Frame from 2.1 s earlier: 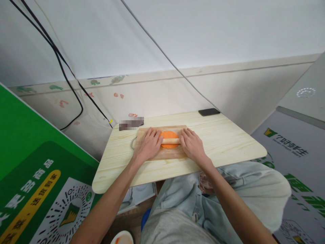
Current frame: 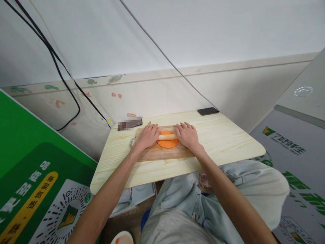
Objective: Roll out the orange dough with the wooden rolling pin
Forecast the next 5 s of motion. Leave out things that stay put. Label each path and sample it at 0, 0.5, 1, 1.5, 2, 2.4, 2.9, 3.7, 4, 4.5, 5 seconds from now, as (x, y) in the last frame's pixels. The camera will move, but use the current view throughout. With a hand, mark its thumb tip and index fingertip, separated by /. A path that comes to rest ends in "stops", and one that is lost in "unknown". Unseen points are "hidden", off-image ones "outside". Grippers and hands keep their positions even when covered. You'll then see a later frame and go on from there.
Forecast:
wooden rolling pin: (168, 137) (168, 142) (167, 137) (167, 133) (167, 130) (167, 131) (167, 137) (167, 136) (167, 132) (168, 139) (168, 138)
left hand: (158, 130)/(158, 126) (158, 139)/(160, 133) unknown
right hand: (177, 127)/(176, 127) (179, 138)/(178, 132) (178, 129)/(177, 130) (177, 123)/(177, 123) (178, 119)/(178, 119) (178, 122)/(178, 122) (179, 129)/(178, 129) (178, 128)/(177, 130) (177, 125)/(177, 125) (179, 133)/(179, 130) (179, 131)/(178, 129)

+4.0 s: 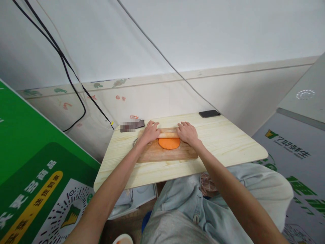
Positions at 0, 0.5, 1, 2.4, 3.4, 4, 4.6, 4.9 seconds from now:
wooden rolling pin: (169, 135) (169, 141) (169, 140) (168, 142) (168, 139) (168, 143) (167, 139) (167, 140)
left hand: (157, 129)/(158, 124) (159, 135)/(161, 132) (159, 134)/(160, 132) (154, 135)/(158, 128) (155, 134)/(158, 128) (153, 135)/(159, 132) stops
right hand: (178, 128)/(178, 128) (181, 136)/(180, 132) (180, 134)/(180, 131) (181, 141)/(183, 134) (180, 133)/(180, 128) (181, 141)/(183, 135) (180, 132)/(180, 131) (180, 132)/(180, 128)

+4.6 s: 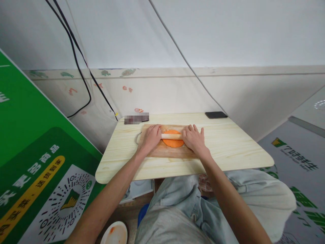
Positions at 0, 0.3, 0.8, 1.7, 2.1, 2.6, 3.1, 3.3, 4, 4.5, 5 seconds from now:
right hand: (186, 130)/(185, 129) (186, 130)/(186, 127) (186, 143)/(188, 134) (186, 130)/(184, 129) (187, 140)/(188, 134) (186, 131)/(185, 131) (186, 130)/(186, 127) (187, 134)/(186, 131) (187, 142)/(189, 136) (185, 129)/(185, 130) (188, 135)/(187, 131)

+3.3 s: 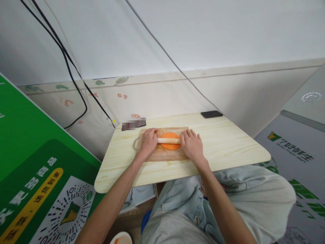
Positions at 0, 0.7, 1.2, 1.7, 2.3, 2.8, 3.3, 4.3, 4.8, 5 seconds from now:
right hand: (184, 135)/(183, 132) (184, 144)/(186, 137) (181, 131)/(182, 132) (184, 136)/(184, 132) (184, 143)/(185, 139) (182, 134)/(181, 134) (184, 136)/(183, 133) (183, 133)/(182, 130) (183, 133)/(182, 132) (184, 138)/(184, 135)

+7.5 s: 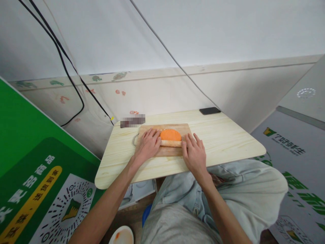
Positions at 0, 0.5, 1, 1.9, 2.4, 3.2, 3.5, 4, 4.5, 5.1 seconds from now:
right hand: (184, 142)/(184, 135) (183, 132)/(181, 129) (184, 140)/(183, 133) (182, 132)/(180, 132) (183, 136)/(180, 132) (182, 134)/(179, 133) (182, 131)/(180, 131) (184, 143)/(181, 136) (184, 143)/(181, 135) (182, 132)/(179, 131)

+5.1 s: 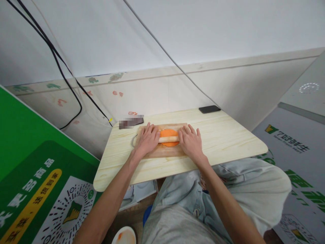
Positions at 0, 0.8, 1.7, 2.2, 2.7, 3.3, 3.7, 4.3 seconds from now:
left hand: (158, 132)/(158, 128) (158, 135)/(159, 130) (166, 145)/(165, 132) (167, 144)/(165, 133) (167, 144)/(165, 133) (167, 144)/(165, 134) (168, 143)/(164, 134) (160, 134)/(162, 130)
right hand: (180, 132)/(178, 130) (180, 135)/(177, 132) (178, 133)/(177, 130) (171, 143)/(174, 132) (172, 142)/(174, 131) stops

